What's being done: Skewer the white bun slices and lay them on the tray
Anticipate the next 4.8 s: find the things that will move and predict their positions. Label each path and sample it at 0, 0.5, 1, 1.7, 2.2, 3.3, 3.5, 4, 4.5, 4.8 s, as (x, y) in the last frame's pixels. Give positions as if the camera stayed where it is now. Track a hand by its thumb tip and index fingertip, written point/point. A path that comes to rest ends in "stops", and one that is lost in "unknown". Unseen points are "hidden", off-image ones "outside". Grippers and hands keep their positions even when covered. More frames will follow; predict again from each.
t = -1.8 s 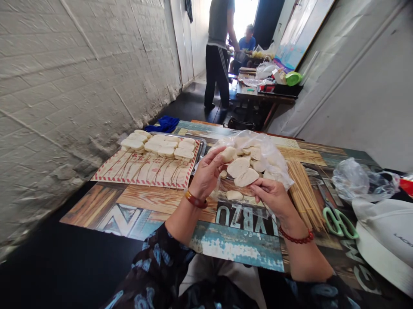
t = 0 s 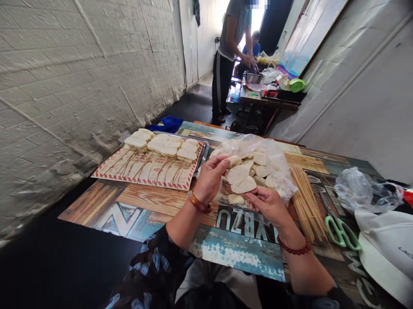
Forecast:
bamboo skewer with bun slices: (241, 180) (241, 180) (243, 181) (245, 181) (238, 178) (242, 179) (241, 179) (245, 176) (236, 172) (237, 174)
left hand: (232, 160)/(231, 158) (234, 161)/(233, 160) (236, 163)/(236, 162) (237, 164)/(237, 162) (237, 161)/(237, 159) (239, 162)/(242, 163) (241, 163)/(244, 166) (241, 163)/(245, 160) (238, 162)/(240, 159) (238, 165)/(240, 161)

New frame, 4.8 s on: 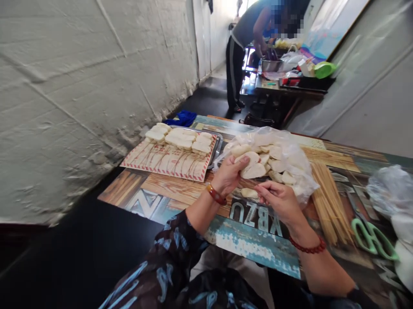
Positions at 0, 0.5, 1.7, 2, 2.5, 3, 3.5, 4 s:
bamboo skewer with bun slices: (251, 167) (246, 169) (155, 131) (153, 138) (150, 135) (224, 135) (253, 162) (258, 163)
white bun slice: (241, 150) (239, 154) (155, 119) (156, 129) (154, 121) (231, 113) (256, 145) (256, 148)
left hand: (253, 158)/(254, 154) (241, 152)/(250, 155) unknown
right hand: (255, 187)/(254, 192) (253, 191)/(253, 193) (174, 156)/(186, 159) (158, 145)/(167, 150) (152, 152)/(161, 151) (233, 177)/(240, 171) (250, 190)/(251, 187) (251, 189)/(249, 188)

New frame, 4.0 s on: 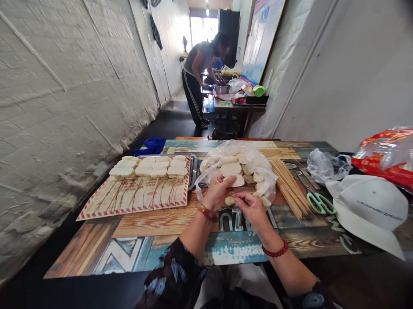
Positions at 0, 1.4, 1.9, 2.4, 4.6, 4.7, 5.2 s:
bamboo skewer with bun slices: (232, 173) (131, 169) (121, 175) (122, 169) stops
white bun slice: (228, 160) (123, 162) (117, 170) hidden hidden hidden hidden
right hand: (233, 198)/(232, 197) (126, 185)/(138, 185) (131, 186)/(135, 190) (140, 216)/(138, 214) (297, 178)/(295, 180) (297, 178)/(294, 179) (294, 178)/(292, 180)

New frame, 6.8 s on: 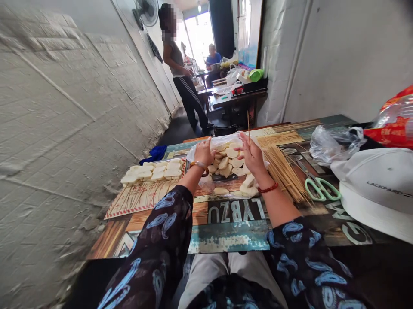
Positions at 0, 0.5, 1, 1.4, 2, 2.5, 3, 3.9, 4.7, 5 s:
bamboo skewer: (248, 130) (250, 128) (246, 132) (253, 131) (251, 126) (217, 179) (218, 177) (240, 160) (230, 169) (242, 162)
left hand: (214, 151)/(213, 142) (207, 140)/(207, 145) unknown
right hand: (244, 141)/(239, 131) (246, 141)/(239, 132) (244, 142)/(239, 136) (246, 141)/(241, 136) (239, 141)/(233, 137) (213, 177)/(214, 185) (215, 176)/(215, 185) (239, 158)/(235, 157) (233, 169)/(228, 167) (242, 163)/(238, 161)

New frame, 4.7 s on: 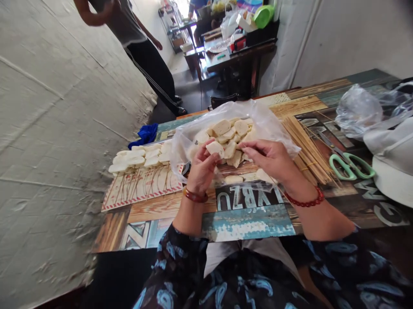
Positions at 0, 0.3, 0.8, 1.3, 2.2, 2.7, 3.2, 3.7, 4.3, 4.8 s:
bamboo skewer: (239, 149) (254, 139) (254, 133) (251, 136) (220, 167) stops
oval white bun slice: hidden hidden hidden (229, 142) (205, 149) (206, 149) (205, 149) (206, 149) (209, 149) (205, 152)
left hand: (219, 153)/(213, 142) (218, 157)/(219, 147) (247, 144)/(242, 139) (235, 142)/(226, 140) (201, 147)/(200, 146) (203, 148)/(200, 148) (202, 148)/(200, 145) (205, 148)/(203, 145) (208, 147)/(206, 144) (193, 146)/(201, 143)
right hand: (244, 149)/(236, 147) (254, 140)/(247, 138) (257, 135)/(250, 134) (254, 138)/(245, 136) (229, 176)/(222, 176) (228, 175)/(223, 172) (228, 174)/(222, 171) stops

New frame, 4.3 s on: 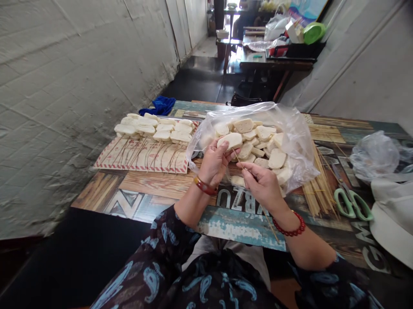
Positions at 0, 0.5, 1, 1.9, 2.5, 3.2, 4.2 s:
bamboo skewer: (238, 160) (236, 161) (238, 165) (250, 178) (248, 177) (247, 171) (276, 152)
oval white bun slice: (230, 142) (228, 143) (226, 146) (239, 164) (236, 161) (242, 158) (275, 136)
left hand: (231, 140)/(228, 136) (220, 133)/(226, 133) (228, 142)/(235, 137) (243, 161)/(254, 152) (234, 155)/(253, 150) (243, 152)/(250, 147) (243, 145)/(246, 147)
right hand: (243, 171)/(235, 166) (241, 170)/(234, 168) (239, 172)/(235, 172) (248, 181)/(242, 185) (245, 180)/(239, 183) (244, 171)/(241, 179) (274, 154)/(267, 156)

